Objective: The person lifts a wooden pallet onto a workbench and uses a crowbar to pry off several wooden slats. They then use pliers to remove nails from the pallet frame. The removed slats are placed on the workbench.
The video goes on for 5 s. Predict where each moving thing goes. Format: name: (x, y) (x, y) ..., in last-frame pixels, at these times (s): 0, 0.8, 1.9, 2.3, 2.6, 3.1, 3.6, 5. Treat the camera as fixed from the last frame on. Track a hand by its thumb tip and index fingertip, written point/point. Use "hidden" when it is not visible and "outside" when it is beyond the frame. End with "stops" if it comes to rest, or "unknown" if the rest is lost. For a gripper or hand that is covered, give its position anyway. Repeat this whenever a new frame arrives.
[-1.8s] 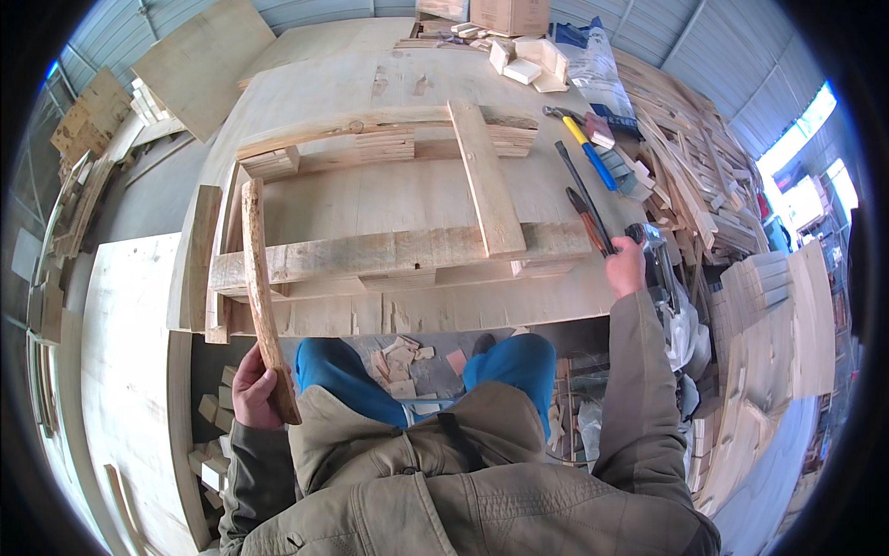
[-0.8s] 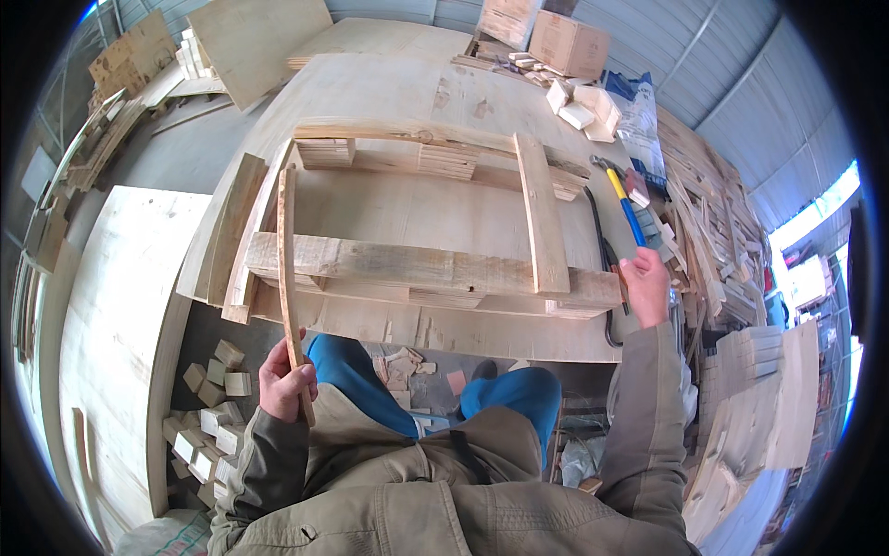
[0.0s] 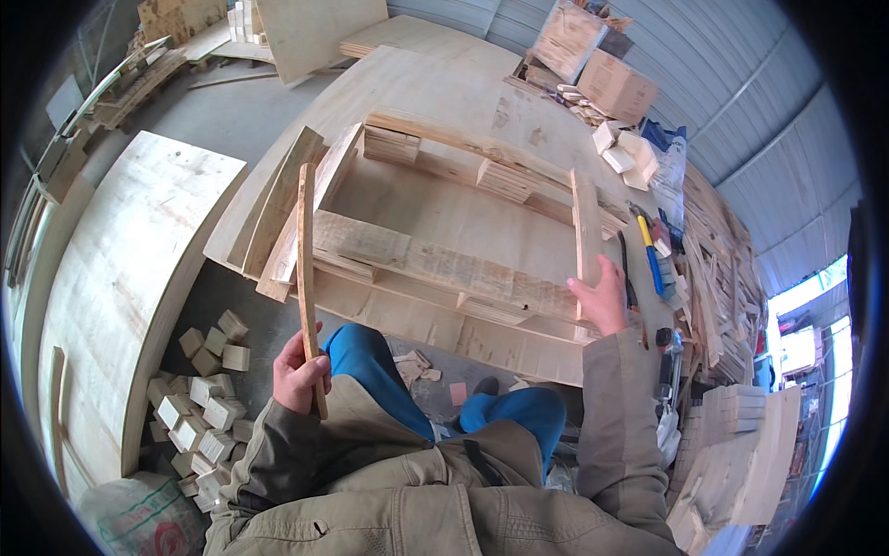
bark-edged wooden slat: (306, 289) (326, 274) (404, 290) (265, 225) (233, 182) (253, 167) (280, 194) (286, 196)
pale flat wooden slat: (588, 239) (620, 235) (425, 287) (285, 226) (244, 183) (262, 171) (268, 188) (272, 191)
left hand: (323, 361)/(319, 324) (343, 348)/(346, 315) (441, 365)/(438, 331) (301, 289)/(304, 276) (251, 232)/(244, 221) (254, 224)/(236, 203) (262, 224)/(240, 198) (373, 384)/(371, 359)
right hand: (571, 282)/(602, 257) (614, 286)/(619, 265) (433, 395)/(446, 334) (465, 379)/(476, 348) (489, 381)/(500, 357) (498, 384)/(508, 362) (493, 383)/(505, 362) (645, 539)/(673, 543)

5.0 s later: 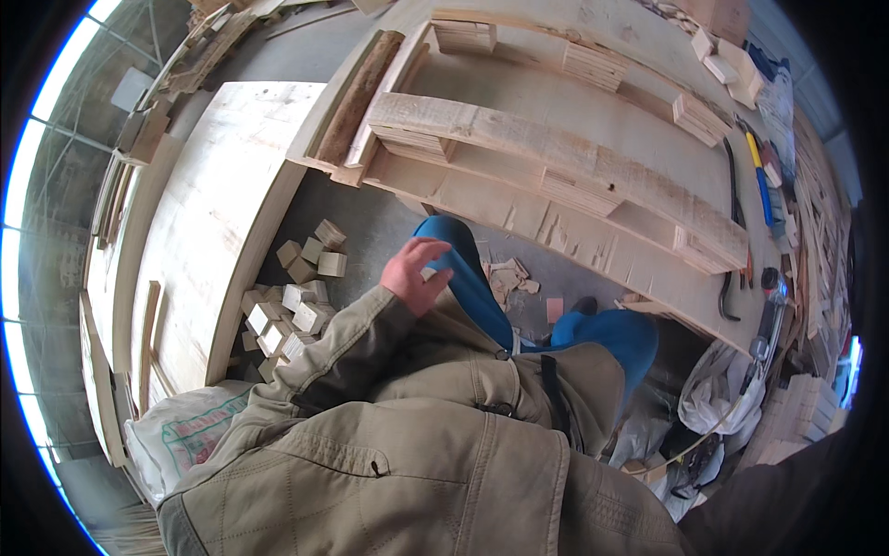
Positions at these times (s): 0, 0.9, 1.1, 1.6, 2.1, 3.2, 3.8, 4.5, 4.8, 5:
orange-handled pliers: (747, 260) (747, 260) (747, 260) (747, 260) (747, 260) (746, 245) (775, 247) (618, 296) (581, 297) (586, 301)
left hand: (446, 274)/(446, 247) (433, 261)/(432, 237) (413, 238)/(410, 212) (401, 250)/(403, 226) (423, 266)/(427, 243) (465, 276)/(473, 252) (469, 280)/(478, 259) (588, 322)/(599, 299) (571, 309)/(584, 304) (570, 320)/(587, 320)
right hand: (681, 544)/outside (611, 552)/outside (615, 555)/outside (806, 338)/(829, 335) (735, 279)/(750, 255) (735, 275)/(745, 276) (764, 274)/(763, 288) (593, 346)/(594, 349) (561, 347)/(578, 343) (553, 355)/(567, 339)

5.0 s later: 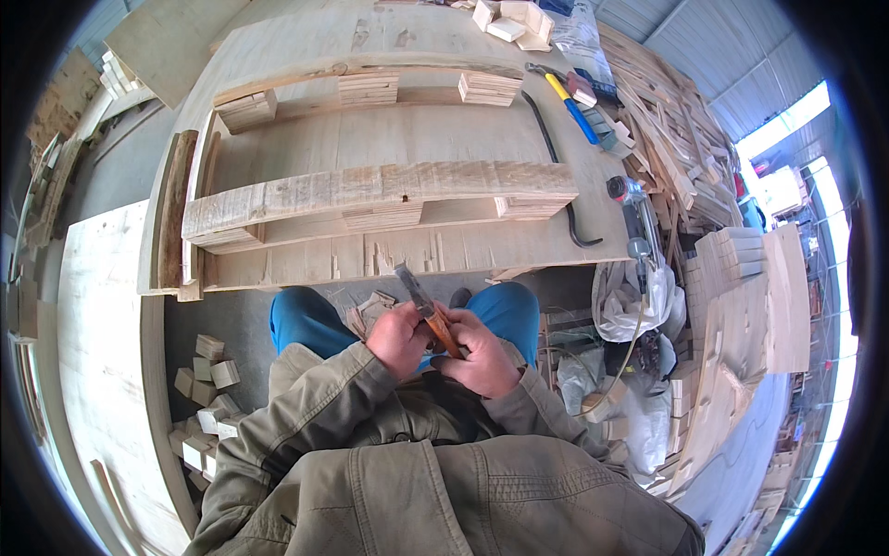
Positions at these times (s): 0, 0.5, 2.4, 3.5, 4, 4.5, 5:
orange-handled pliers: (428, 309) (473, 265) (516, 187) (515, 185) (553, 107) (484, 247) (448, 284)
left hand: (432, 328)/(447, 319) (417, 292)/(421, 268) (380, 178)/(358, 182) (407, 177)/(381, 178) (408, 208)/(385, 198) (403, 184)/(379, 178) (401, 182)/(375, 177)
right hand: (434, 365)/(438, 345) (498, 316)/(487, 299) (554, 252)/(556, 237) (570, 252)/(566, 239) (628, 189)/(624, 184) (541, 305)/(529, 295) (490, 314)/(483, 299)

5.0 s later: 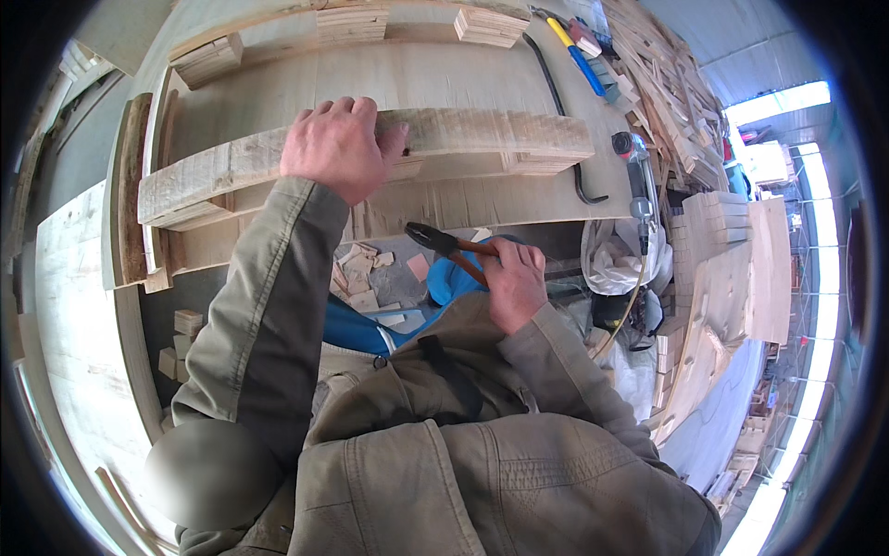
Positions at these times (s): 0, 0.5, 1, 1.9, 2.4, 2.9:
orange-handled pliers: (454, 247) (452, 243) (456, 240) (518, 190) (496, 149) (495, 132)
left hand: (396, 129)/(364, 123) (394, 129)/(363, 122) (395, 129)/(365, 119) (406, 151)/(369, 124) (403, 166)/(372, 122) (407, 165)/(374, 122)
right hand: (492, 275)/(485, 258) (484, 271)/(480, 250) (480, 268)/(479, 259) (536, 235)/(532, 212) (530, 199)/(527, 178) (544, 160)/(536, 151)

